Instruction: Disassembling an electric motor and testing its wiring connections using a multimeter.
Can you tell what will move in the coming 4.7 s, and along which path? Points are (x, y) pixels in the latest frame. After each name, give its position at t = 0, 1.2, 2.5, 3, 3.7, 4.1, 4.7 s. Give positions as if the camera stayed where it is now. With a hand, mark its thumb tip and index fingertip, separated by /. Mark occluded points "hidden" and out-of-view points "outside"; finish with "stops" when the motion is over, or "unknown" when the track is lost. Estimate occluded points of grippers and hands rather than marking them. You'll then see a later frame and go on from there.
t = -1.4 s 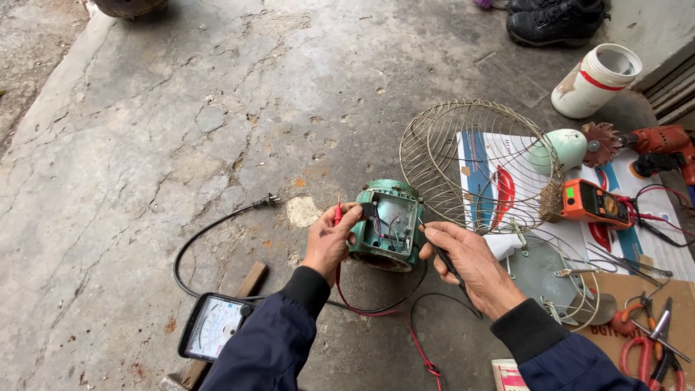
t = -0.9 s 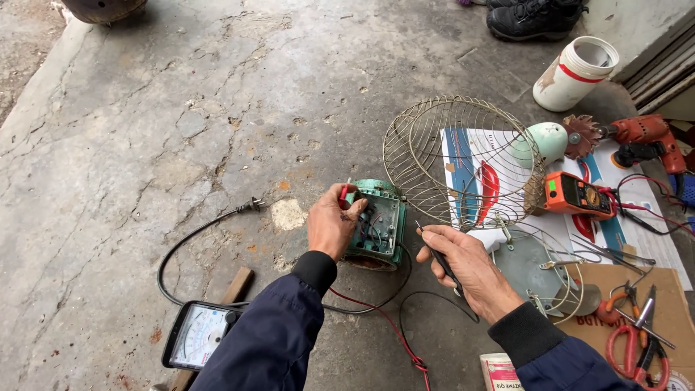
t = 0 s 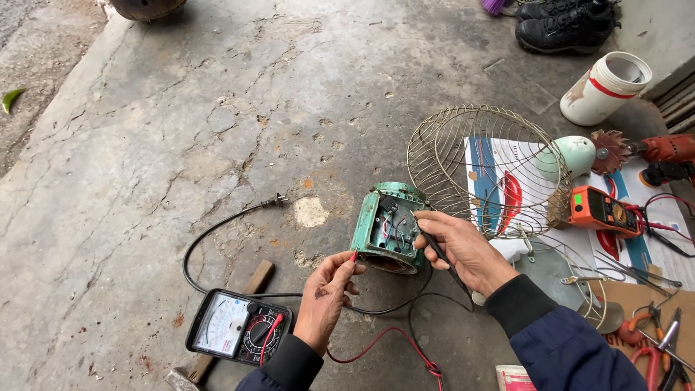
red multimeter test probe: (351, 262) (342, 284) (368, 281) (345, 270) stops
left hand: (349, 262)/(358, 257) (338, 279)/(347, 278) (365, 283)/(371, 282) (344, 271)/(346, 261) (350, 274)/(356, 256) stops

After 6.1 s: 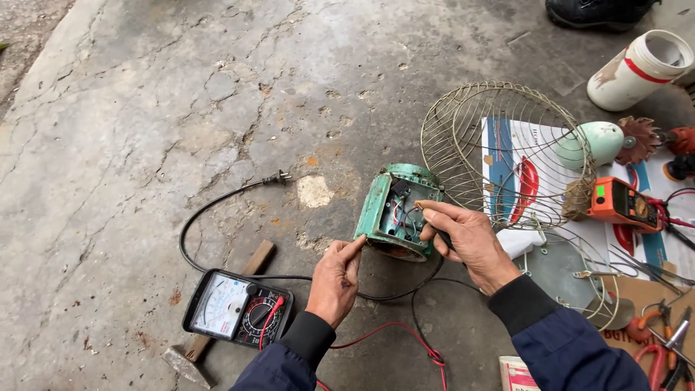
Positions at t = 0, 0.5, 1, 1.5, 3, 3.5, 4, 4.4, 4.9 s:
red multimeter test probe: (353, 252) (355, 252) (353, 251) (351, 252) (304, 223) (300, 230) (333, 245) (334, 175) (350, 171)
left hand: (356, 255)/(365, 234) (350, 260)/(363, 236) (351, 261)/(363, 239) (355, 253)/(365, 237) (309, 215)/(308, 191) (320, 220)/(317, 210) (330, 259)/(318, 258) (323, 175)/(329, 147) (354, 170)/(357, 165)

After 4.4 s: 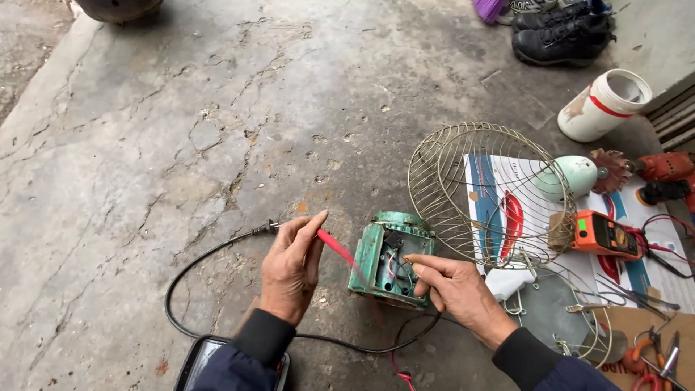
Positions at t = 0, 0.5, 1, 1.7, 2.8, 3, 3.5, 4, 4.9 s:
red multimeter test probe: (330, 241) (343, 224) (342, 224) (343, 227) (343, 226) (329, 236) (312, 325) (302, 328) (328, 304)
left hand: (319, 240)/(324, 214) (347, 224)/(350, 217) (351, 224)/(354, 217) (353, 228)/(358, 219) (352, 226)/(358, 220) (342, 234)/(345, 229) (317, 321)/(321, 314) (308, 320)/(314, 313) (335, 297)/(339, 294)

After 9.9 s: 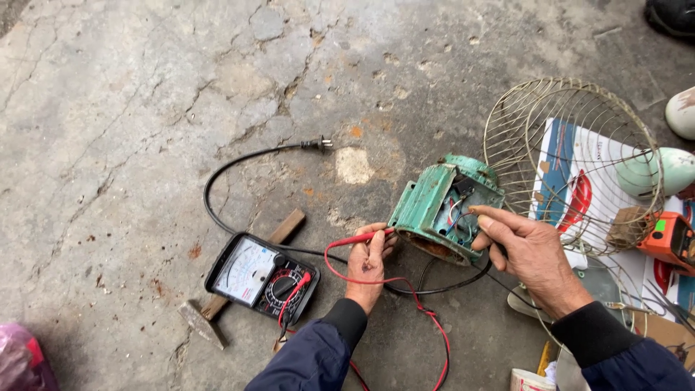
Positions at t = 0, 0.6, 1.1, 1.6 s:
black multimeter test probe: (501, 248) (500, 247) (510, 252) (521, 256)
right hand: (484, 221)/(469, 209) (487, 221)/(473, 208) (500, 225)/(485, 209) (514, 230)/(499, 215)

